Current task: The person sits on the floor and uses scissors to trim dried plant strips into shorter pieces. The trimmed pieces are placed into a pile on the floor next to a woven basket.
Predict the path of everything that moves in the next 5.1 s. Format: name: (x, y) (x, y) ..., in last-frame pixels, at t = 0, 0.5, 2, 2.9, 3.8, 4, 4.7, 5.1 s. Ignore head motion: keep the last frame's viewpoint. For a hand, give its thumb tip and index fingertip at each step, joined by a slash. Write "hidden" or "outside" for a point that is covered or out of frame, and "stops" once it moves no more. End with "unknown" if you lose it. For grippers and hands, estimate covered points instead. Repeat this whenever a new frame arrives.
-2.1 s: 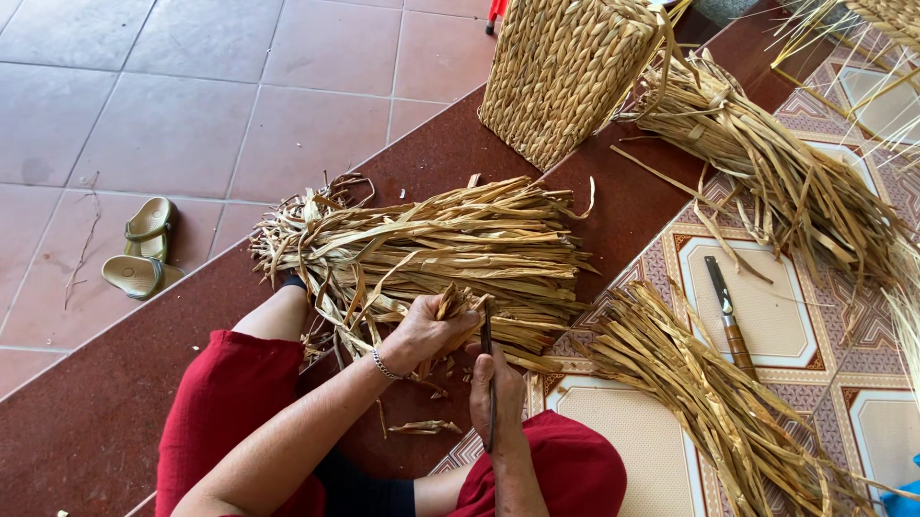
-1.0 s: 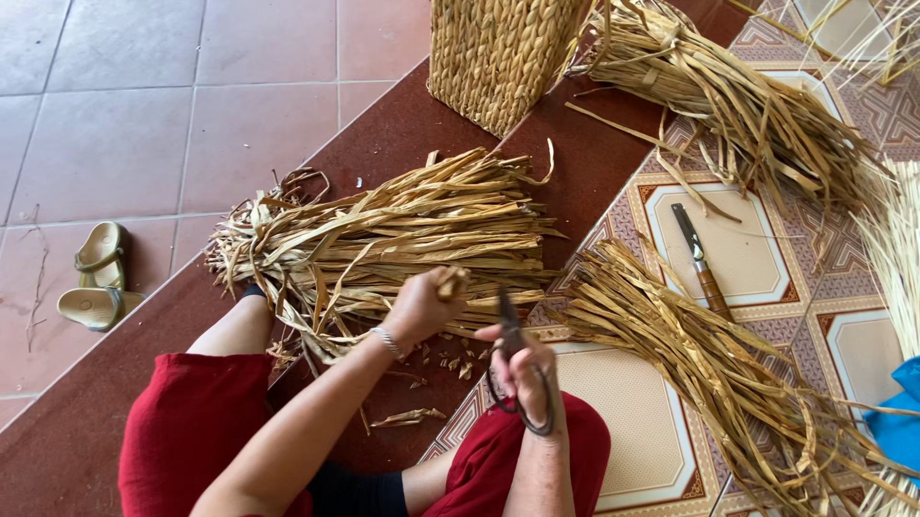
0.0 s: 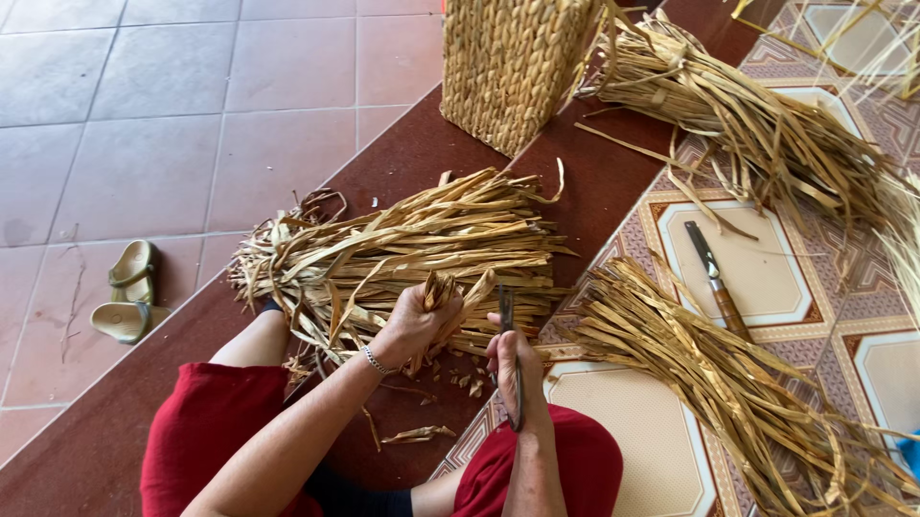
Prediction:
dark metal scissors: (510, 356) (463, 373) (462, 348) (439, 333) (452, 361) stops
thick bunch of dried plant strips: (391, 304) (376, 320) (364, 319) (390, 356) (587, 308) (646, 246) (503, 302) (408, 339)
left hand: (459, 302)/(458, 316) (449, 326)/(442, 335) (437, 318)/(433, 324) (521, 436)/(543, 390) (351, 294)/(350, 284) (355, 296)/(350, 284) (381, 302)/(411, 316) (421, 297)/(426, 298)
right hand: (510, 334)/(491, 318) (463, 346)/(455, 338) (453, 343)/(479, 332) (469, 342)/(463, 335) (769, 332)/(740, 337) (888, 310)/(841, 326) (480, 322)/(474, 298) (384, 413)/(379, 395)

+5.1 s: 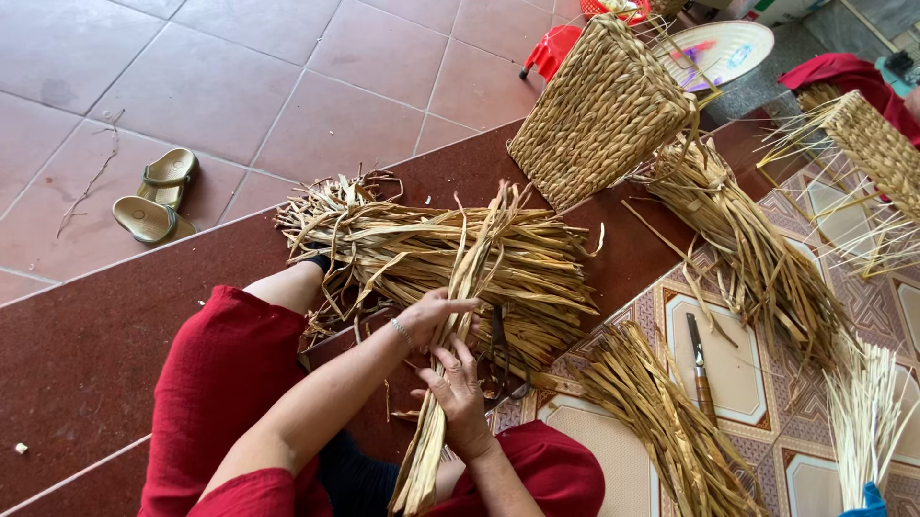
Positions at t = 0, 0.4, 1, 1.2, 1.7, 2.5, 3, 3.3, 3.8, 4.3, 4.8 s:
dark metal scissors: (499, 359) (499, 359) (499, 359) (499, 359) (494, 347) (539, 373) (471, 323) (474, 329) (453, 312) (510, 300) (532, 310)
thick bunch of dried plant strips: (453, 333) (425, 323) (435, 283) (412, 311) (373, 300) (364, 295) (376, 306) (374, 304) (379, 313) (378, 314) (369, 308)
left hand: (473, 301)/(472, 304) (498, 245)/(493, 245) (518, 236)/(516, 249) (485, 253)/(488, 262) (419, 262)/(429, 262) (413, 260)/(418, 260) (427, 278)/(435, 267) (425, 278)/(433, 268) (431, 287)/(432, 283) (430, 293)/(431, 294) (422, 287)/(433, 280)
right hand: (414, 390)/(420, 371) (371, 380)/(381, 376) (330, 371)/(313, 342) (371, 393)/(363, 384) (488, 367)/(502, 351) (572, 372)/(535, 353) (452, 329)/(487, 291) (460, 325)/(483, 296) (435, 317)/(467, 273) (507, 291)/(497, 265) (549, 300)/(520, 277)

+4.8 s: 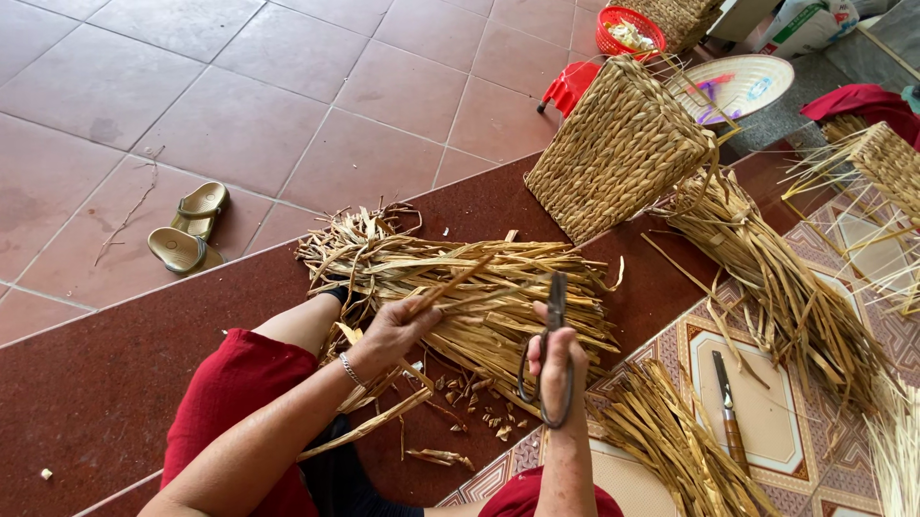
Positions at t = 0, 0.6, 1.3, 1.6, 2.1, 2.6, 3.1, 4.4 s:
dark metal scissors: (551, 348) (547, 374) (547, 364) (546, 366) (551, 358) (558, 347) (584, 370) (536, 385)
thick bunch of dried plant strips: (385, 339) (372, 340) (375, 340) (376, 340) (376, 338) (376, 336) (359, 318) (342, 316)
left hand: (437, 318)/(448, 310) (418, 306)/(426, 306) (419, 311)/(427, 311) (420, 316)/(426, 320) (415, 319)/(422, 324) (421, 317)/(424, 326) (388, 284)/(394, 290) (359, 271)/(367, 275)
right hand: (567, 336)/(537, 309) (562, 357)/(529, 335) (568, 350)/(531, 324) (560, 353)/(525, 330) (560, 340)/(534, 317) (572, 334)/(536, 322) (620, 357)/(571, 336) (562, 377)/(514, 359)

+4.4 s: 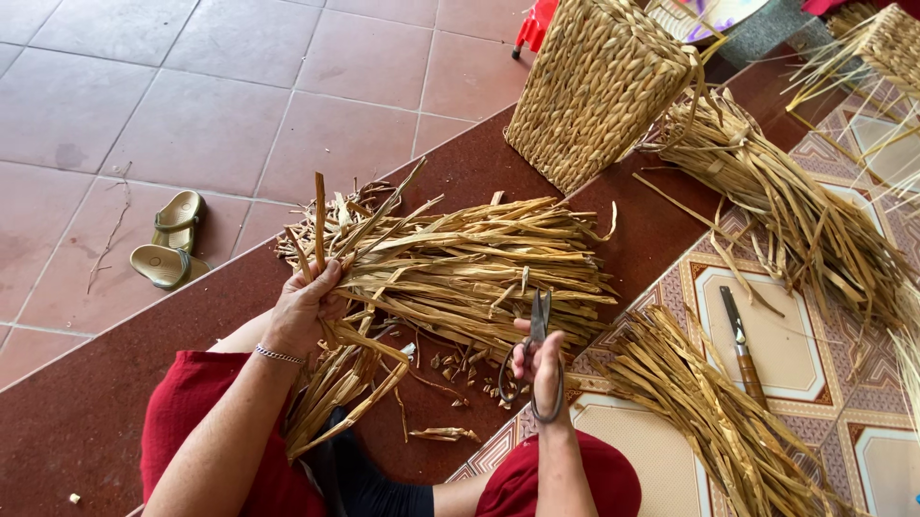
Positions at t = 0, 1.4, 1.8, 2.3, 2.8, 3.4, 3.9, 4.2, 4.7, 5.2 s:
dark metal scissors: (536, 353) (483, 374) (484, 387) (473, 353) (482, 363) (495, 379) stops
thick bunch of dried plant strips: (323, 316) (326, 314) (325, 316) (363, 303) (495, 349) (769, 419) (746, 454) (744, 455) (743, 447) hidden
left hand: (333, 267)/(342, 270) (335, 263)/(344, 269) (330, 257)/(338, 263) (400, 265)/(394, 229) (557, 364)/(557, 322) (525, 353)/(533, 323) (502, 359)/(510, 335) (500, 363)/(507, 343) (465, 331)/(466, 319) (466, 322)/(471, 301)
right hand: (562, 341)/(515, 328) (502, 346)/(463, 349) (472, 358)/(484, 353) (473, 374)/(491, 336) (454, 360)/(454, 326) (830, 429)/(807, 418) (776, 466)/(754, 472) (763, 460)/(773, 483) (719, 490)/(699, 503) (525, 409)/(529, 407)

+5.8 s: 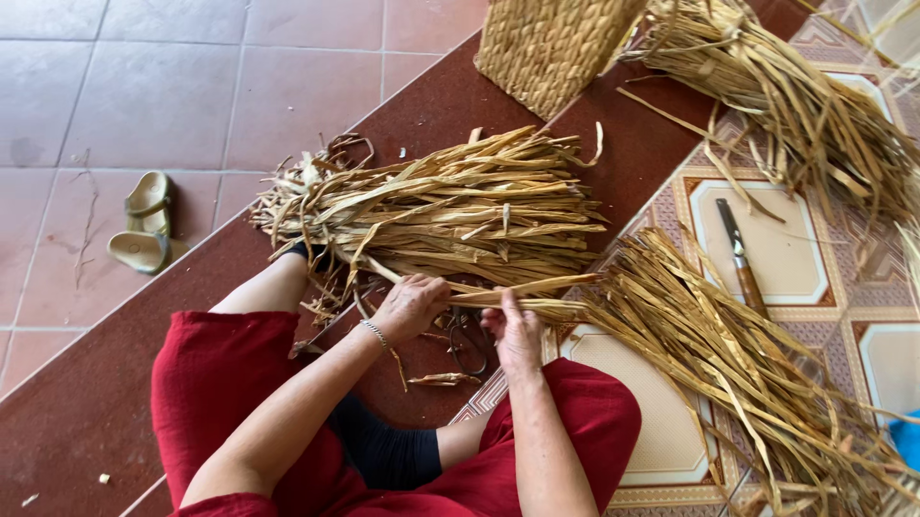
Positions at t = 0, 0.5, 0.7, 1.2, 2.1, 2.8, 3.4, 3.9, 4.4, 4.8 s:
thin bunch of a few dried plant strips: (467, 296) (603, 354) (578, 349) (412, 337) (385, 319) (385, 331) (389, 335) (395, 333) (399, 336) (399, 340)
left hand: (444, 309)/(444, 294) (468, 342)/(477, 341) (445, 316)/(465, 311) (456, 317)/(462, 299) (411, 266)/(420, 265) (426, 285)/(430, 282) (432, 296)/(426, 290) (428, 291)/(432, 291) (434, 302)/(439, 302) (434, 303)/(440, 302)
right hand: (510, 293)/(498, 295) (782, 380)/(768, 380) (781, 376)/(767, 373) (422, 334)/(417, 333) (474, 349)/(480, 332) (452, 340)/(441, 305) (441, 346)/(445, 310) (458, 338)/(440, 322) (445, 342)/(448, 311) (446, 339)/(446, 313)

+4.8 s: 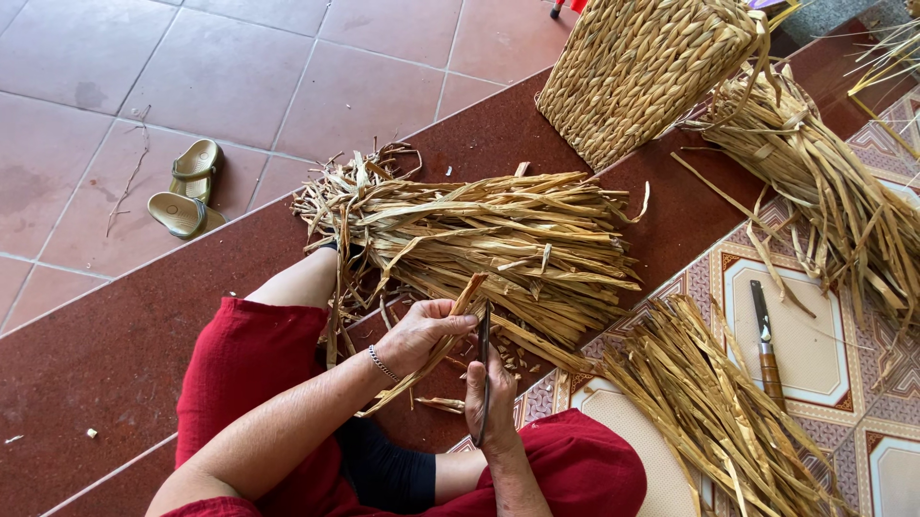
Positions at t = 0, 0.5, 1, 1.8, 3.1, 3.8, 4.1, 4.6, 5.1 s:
dark metal scissors: (483, 371) (503, 359) (503, 368) (512, 363) (538, 358) (517, 364) (514, 363) (523, 358) (526, 348)
thin bunch of a few dried plant strips: (428, 352) (432, 358) (431, 359) (424, 358) (444, 336) (451, 327) (448, 331) (430, 292) (439, 280)
left hand: (470, 322)/(475, 321) (475, 328)/(483, 333) (477, 331)/(476, 352) (476, 327)/(474, 348) (500, 319)/(502, 320) (507, 308)/(509, 310) (505, 313)/(505, 319) (479, 257)/(467, 257) (485, 259)/(479, 266)
right hand: (479, 361)/(478, 332) (504, 353)/(489, 332) (497, 364)/(494, 334) (517, 353)/(494, 338) (542, 345)/(529, 319) (515, 346)/(509, 328) (514, 346)/(516, 322) (524, 339)/(509, 332) (530, 334)/(512, 322)

